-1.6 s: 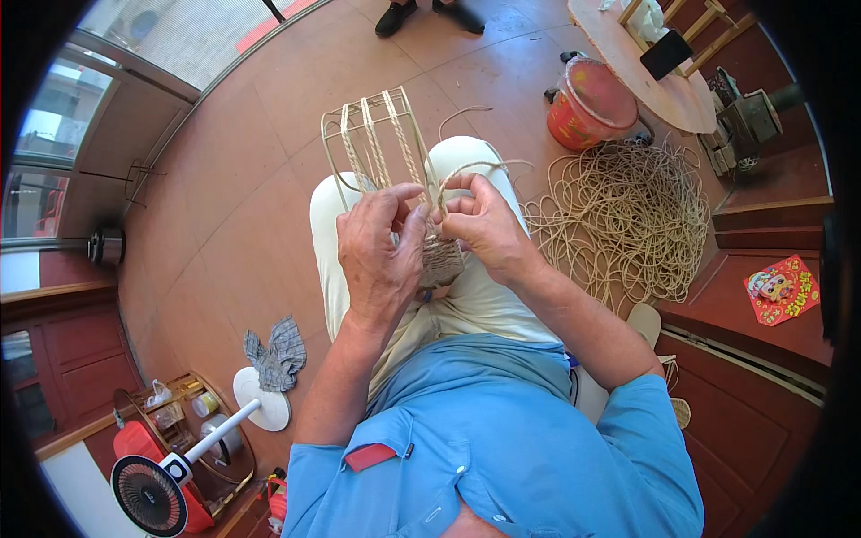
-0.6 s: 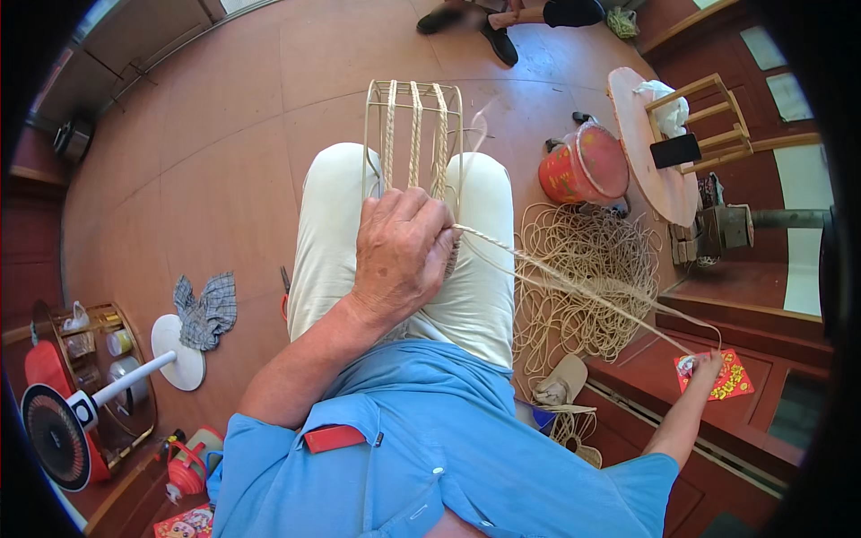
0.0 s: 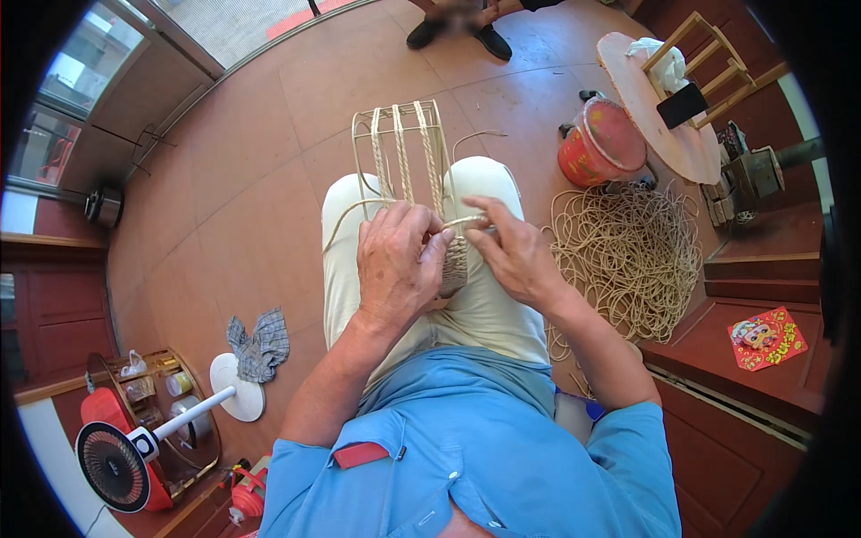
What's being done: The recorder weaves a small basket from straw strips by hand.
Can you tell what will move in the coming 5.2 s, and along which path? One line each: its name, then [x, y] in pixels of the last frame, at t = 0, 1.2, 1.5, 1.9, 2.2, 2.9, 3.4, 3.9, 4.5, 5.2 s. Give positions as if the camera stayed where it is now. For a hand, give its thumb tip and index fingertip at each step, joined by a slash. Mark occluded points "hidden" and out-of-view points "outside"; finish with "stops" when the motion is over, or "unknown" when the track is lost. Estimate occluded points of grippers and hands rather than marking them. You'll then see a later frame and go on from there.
long straw weaving strand: [460, 221] [480, 197] [483, 177] [467, 174] [472, 167] [436, 210] [415, 197] [421, 209] [355, 233] [289, 239]
left hand: [445, 234]/[433, 235] [449, 210]/[440, 209] [449, 203]/[447, 186] [446, 231]/[449, 189] [444, 208]/[441, 159] [377, 257]/[380, 214] [385, 171]/[381, 163] [395, 211]/[400, 195] [308, 233]/[321, 225] [210, 237]/[209, 226]
right hand: [483, 232]/[477, 210] [462, 262]/[458, 235] [459, 260]/[457, 237] [464, 258]/[461, 241] [463, 254]/[459, 235] [461, 257]/[454, 236] [428, 280]/[412, 236] [430, 276]/[413, 245] [396, 255]/[399, 244] [373, 254]/[388, 257]

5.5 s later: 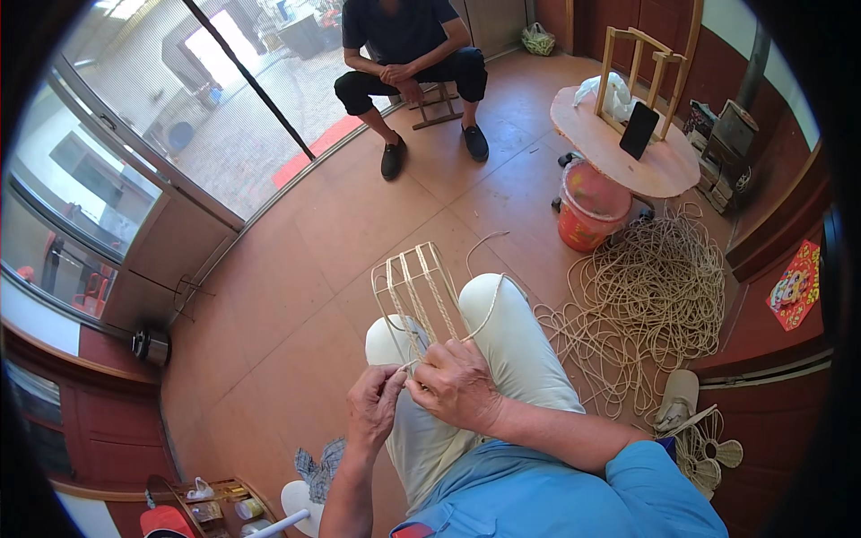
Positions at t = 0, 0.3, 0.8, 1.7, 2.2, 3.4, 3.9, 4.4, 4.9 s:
long straw weaving strand: [409, 364] [339, 372] [360, 380] [376, 389] [373, 374] [448, 325] [445, 328] [421, 313] [475, 331]
left hand: [390, 376]/[391, 369] [267, 395]/[273, 396] [280, 380]/[276, 367] [407, 398]/[408, 381] [414, 375]/[425, 366] [436, 373]/[434, 367] [447, 358]/[441, 359] [451, 367]/[446, 368] [458, 376]/[456, 354]
right hand: [412, 383]/[426, 382] [411, 384]/[425, 383] [416, 382]/[431, 382] [415, 385]/[428, 385] [447, 364]/[438, 358] [495, 317]/[504, 307] [464, 312]/[444, 291] [455, 334]/[425, 287] [508, 338]/[497, 317]

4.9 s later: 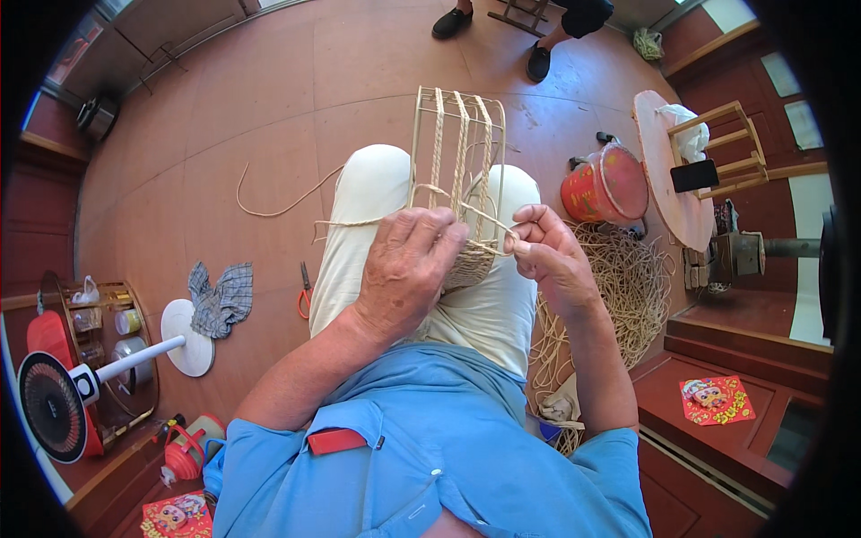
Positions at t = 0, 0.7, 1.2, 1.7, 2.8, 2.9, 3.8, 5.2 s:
long straw weaving strand: [484, 215] [470, 191] [464, 192] [484, 218] [619, 304] [619, 301] [467, 284] [506, 227]
left hand: [444, 251]/[459, 226] [459, 267]/[481, 223] [468, 266]/[483, 235] [478, 261]/[487, 233] [512, 251]/[512, 243] [508, 250]/[507, 242] [466, 241]/[469, 239] [460, 224]/[451, 221]
right hand: [517, 243]/[513, 215] [487, 185]/[498, 169] [495, 225]/[487, 196] [530, 229]/[525, 214] [725, 359]/[726, 358] [731, 360]/[732, 358] [498, 247]/[493, 239] [474, 266]/[482, 224]

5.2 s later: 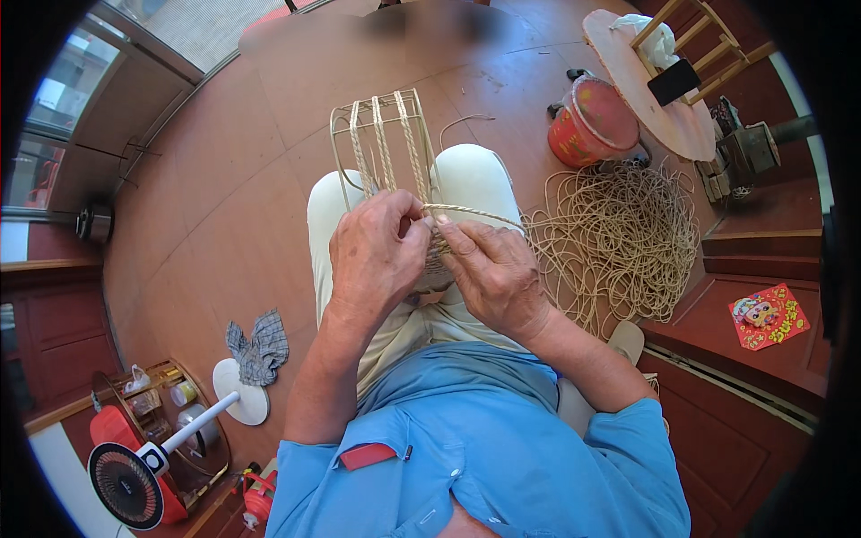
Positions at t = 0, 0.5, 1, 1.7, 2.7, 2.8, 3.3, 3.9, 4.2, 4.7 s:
long straw weaving strand: [471, 211] [468, 167] [442, 182] [439, 194] [353, 231] [344, 233] [240, 273] [357, 225] [262, 247] [259, 314]
left hand: [423, 225]/[414, 225] [431, 187]/[425, 160] [392, 235]/[399, 193] [385, 180]/[378, 178] [337, 252]/[329, 215] [320, 255]/[311, 218] [140, 325]/[139, 322] [339, 238]/[343, 222] [184, 279]/[194, 281] [348, 262]/[352, 244]
right hand: [453, 261]/[443, 218] [452, 256]/[445, 225] [451, 255]/[445, 227] [418, 268]/[399, 231] [378, 261]/[378, 248] [368, 254]/[380, 252] [362, 252]/[375, 253] [362, 250]/[378, 251] [361, 256]/[376, 258] [366, 246]/[380, 251]

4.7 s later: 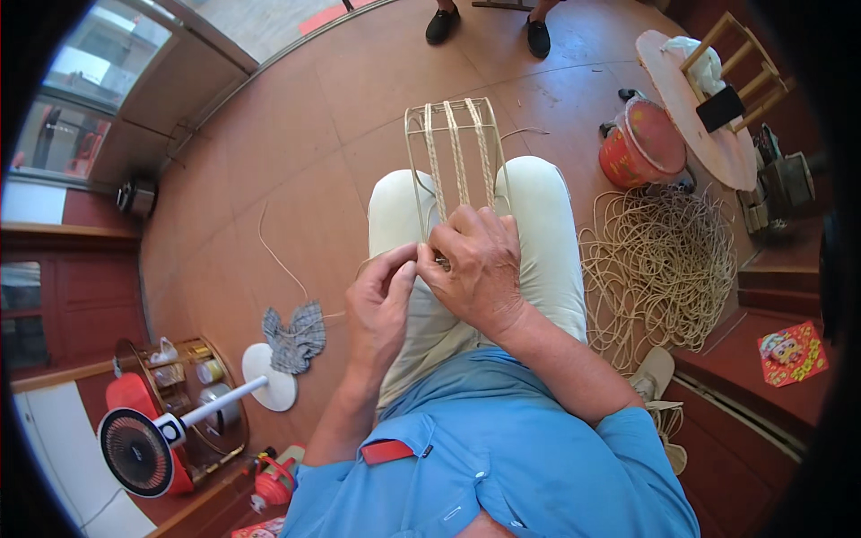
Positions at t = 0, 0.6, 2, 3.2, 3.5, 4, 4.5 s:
long straw weaving strand: [312, 304] [363, 296] [654, 220] [461, 177] [456, 186] [523, 217] [553, 170]
left hand: [407, 263]/[412, 246] [423, 249]/[432, 242] [429, 241]/[434, 241] [425, 241]/[448, 240] [427, 243]/[448, 248] [440, 255]/[443, 241] [452, 247]/[453, 237]
right hand: [427, 249]/[441, 255] [467, 246]/[457, 237] [797, 252]/[796, 259] [457, 244]/[451, 233] [457, 244]/[457, 233] [541, 238]/[560, 235] [628, 129]/[638, 127]

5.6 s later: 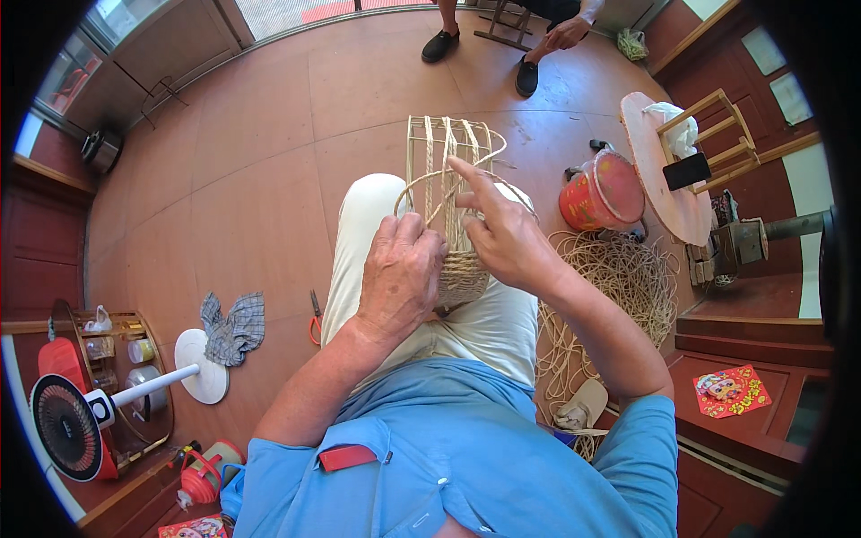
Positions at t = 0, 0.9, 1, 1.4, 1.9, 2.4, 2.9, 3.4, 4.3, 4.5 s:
long straw weaving strand: [464, 172] [497, 221] [505, 207] [455, 174] [459, 173] [566, 250] [612, 291] [559, 259] [499, 196] [488, 181]
left hand: [438, 250]/[434, 250] [454, 272]/[473, 250] [455, 275]/[474, 247] [469, 274]/[477, 246] [476, 269]/[480, 249] [501, 260]/[497, 252] [508, 260]/[501, 256] [473, 245]/[464, 245] [470, 247]/[469, 242] [472, 252]/[473, 246]
right hand: [475, 215]/[459, 154] [533, 243]/[533, 225] [535, 226]/[542, 213] [487, 188]/[499, 168] [491, 235]/[483, 207] [615, 241]/[622, 219] [725, 325]/[724, 329] [696, 309]/[694, 301] [479, 236]/[458, 220] [493, 236]/[484, 219]

